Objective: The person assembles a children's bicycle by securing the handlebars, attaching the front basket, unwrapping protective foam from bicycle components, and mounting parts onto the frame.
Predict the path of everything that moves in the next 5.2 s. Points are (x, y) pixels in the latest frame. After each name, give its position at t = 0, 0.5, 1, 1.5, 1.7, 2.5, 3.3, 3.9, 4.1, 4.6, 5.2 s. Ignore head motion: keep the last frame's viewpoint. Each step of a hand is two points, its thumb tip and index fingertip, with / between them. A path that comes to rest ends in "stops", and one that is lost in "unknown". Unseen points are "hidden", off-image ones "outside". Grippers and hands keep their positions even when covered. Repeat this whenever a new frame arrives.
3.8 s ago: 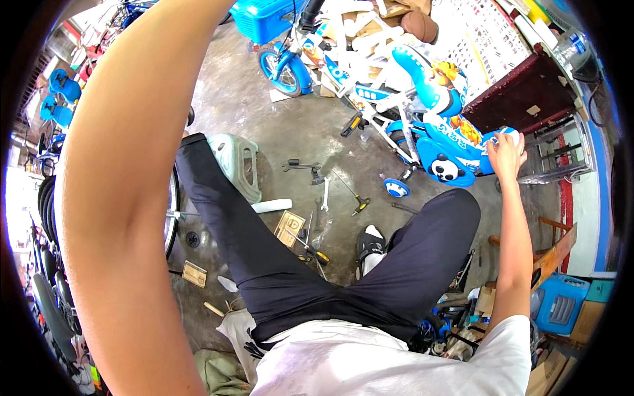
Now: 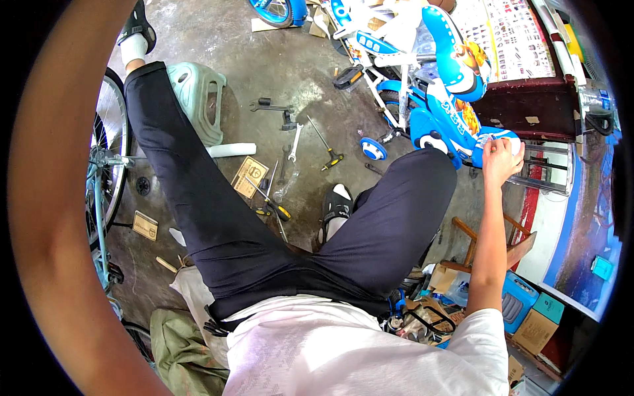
blue and white children's bicycle: (401, 64) (390, 53) (399, 55) (384, 47) stops
right hand: (491, 141)/(495, 142) (483, 127)/(488, 131) (488, 130)/(493, 129) (265, 33)/(263, 25) outside outside outside outside outside (234, 46)/(226, 40) (475, 177)/(475, 165)

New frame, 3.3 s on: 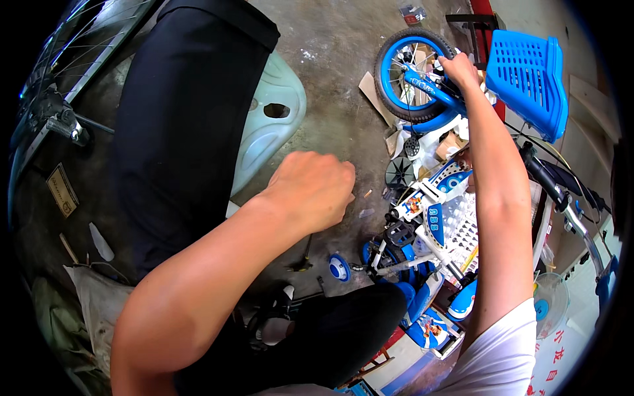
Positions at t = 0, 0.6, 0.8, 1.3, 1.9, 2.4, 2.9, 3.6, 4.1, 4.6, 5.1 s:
blue and white children's bicycle: (431, 228) (431, 228) (431, 228) (431, 228) (431, 228) (431, 228) (421, 225) (430, 235) (432, 239) (427, 206) (413, 117)
left hand: (341, 201)/(327, 186) (350, 201)/(336, 187) (348, 200)/(332, 187) (325, 180)/(314, 162) (311, 163)/(306, 147) (305, 215)/(314, 195) unknown
right hand: (444, 61)/(456, 58) (432, 61)/(426, 51) (429, 58)/(427, 55) (370, 140)/(375, 124) (414, 371)/(420, 367) (443, 343)/(440, 331) (423, 309)/(421, 298) (439, 307)/(430, 312) (446, 315)/(438, 315) (451, 311)/(439, 309) (472, 302)/(458, 297)

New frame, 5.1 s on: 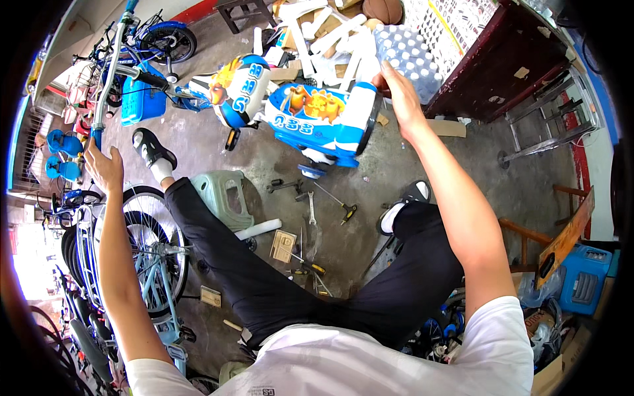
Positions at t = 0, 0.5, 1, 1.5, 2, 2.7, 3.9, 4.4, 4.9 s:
blue and white children's bicycle: (248, 107) (215, 107) (220, 108) (223, 108) (223, 110) (223, 111) (240, 95) (235, 94) (226, 98)
left hand: (108, 146)/(90, 136) (96, 154)/(86, 145) (98, 156)/(87, 146) (98, 157)/(88, 149) (99, 162)/(88, 151) (101, 163)/(90, 151) (245, 76)/(223, 47) (235, 74)/(214, 49) (223, 82)/(205, 60)
right hand: (386, 64)/(375, 86) (341, 88)/(343, 77) (339, 93)/(344, 76) (285, 126)/(305, 59) (293, 83)/(298, 80) (302, 82)/(301, 78) (361, 58)/(366, 59) (413, 106)/(417, 110) (367, 96)/(370, 99)

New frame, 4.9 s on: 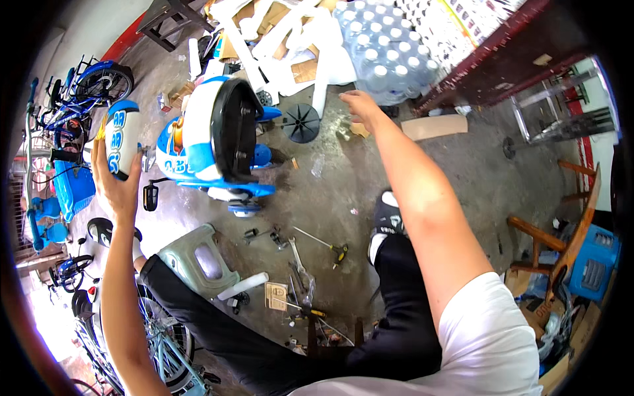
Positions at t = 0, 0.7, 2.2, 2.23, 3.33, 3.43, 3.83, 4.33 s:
blue and white children's bicycle: (154, 158) (139, 167) (146, 186) stops
white foam sheet: (332, 54) (333, 46) outside outside outside outside outside hidden
clear tape strip: hidden hidden hidden hidden (202, 324) (203, 334) (203, 355) hidden
left hand: (133, 155)/(100, 138) (125, 165)/(94, 144) (283, 312)/(255, 285) (290, 312)/(259, 285) (214, 326)/(217, 319) (217, 335)/(219, 329) (205, 352)/(201, 348) (154, 256)/(154, 248)
right hand: (338, 98)/(342, 99) (340, 67)/(340, 66) (279, 325)/(275, 268) (278, 322)/(276, 264) (259, 330)/(267, 251) (268, 314)/(273, 242) (293, 300)/(260, 273) (283, 342)/(231, 367)

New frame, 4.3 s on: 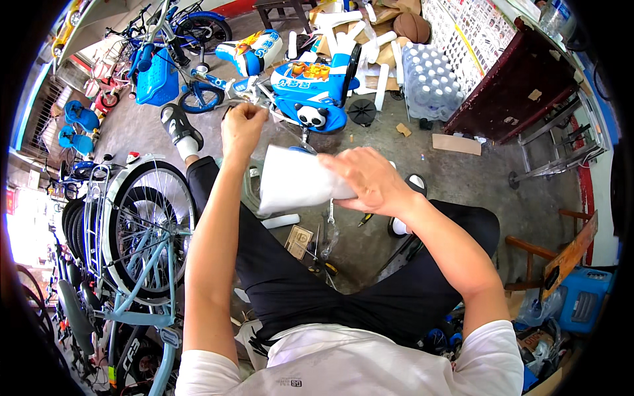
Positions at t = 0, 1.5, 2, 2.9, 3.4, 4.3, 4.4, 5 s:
white foam sheet: (312, 180) (331, 174) (329, 181) (394, 104) (357, 121) (350, 138) (348, 148) (343, 167)
left hand: (265, 113)/(261, 115) (198, 38)/(201, 39) (198, 103)/(198, 106) (312, 204)/(305, 201) (336, 167)/(328, 136) (283, 163)/(283, 164) (283, 169)/(288, 172) (282, 162)/(279, 170)
right hand: (339, 199)/(324, 153) (350, 194)/(345, 133) (353, 196)/(339, 142) (403, 111)/(415, 97) (343, 147)/(389, 117) (389, 127)/(389, 128) (391, 129)/(393, 131) (374, 145)/(385, 148)

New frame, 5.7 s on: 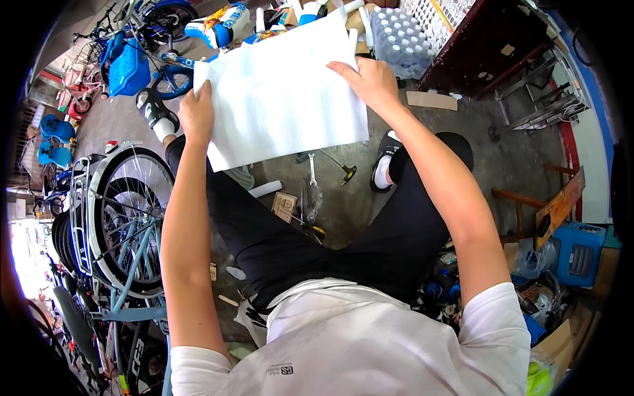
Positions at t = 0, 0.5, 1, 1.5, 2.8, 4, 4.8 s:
white foam sheet: (282, 94) (270, 97) (327, 166) (324, 181) (345, 141) (343, 139) hidden
dark metal wrench: (285, 150) (285, 150) (285, 150) (285, 150) (285, 150) (285, 150) (279, 184)
left hand: (208, 83)/(204, 91) (190, 87)/(189, 97) (291, 155)/(283, 155) (302, 163)/(297, 164) (307, 129)/(297, 128) (336, 156)/(330, 135) (297, 196)/(288, 196)
right hand: (327, 68)/(353, 80) (325, 57)/(351, 71) (359, 145)/(364, 152) (344, 178)/(349, 176) (381, 133)/(380, 124) (344, 152)/(344, 135) unknown

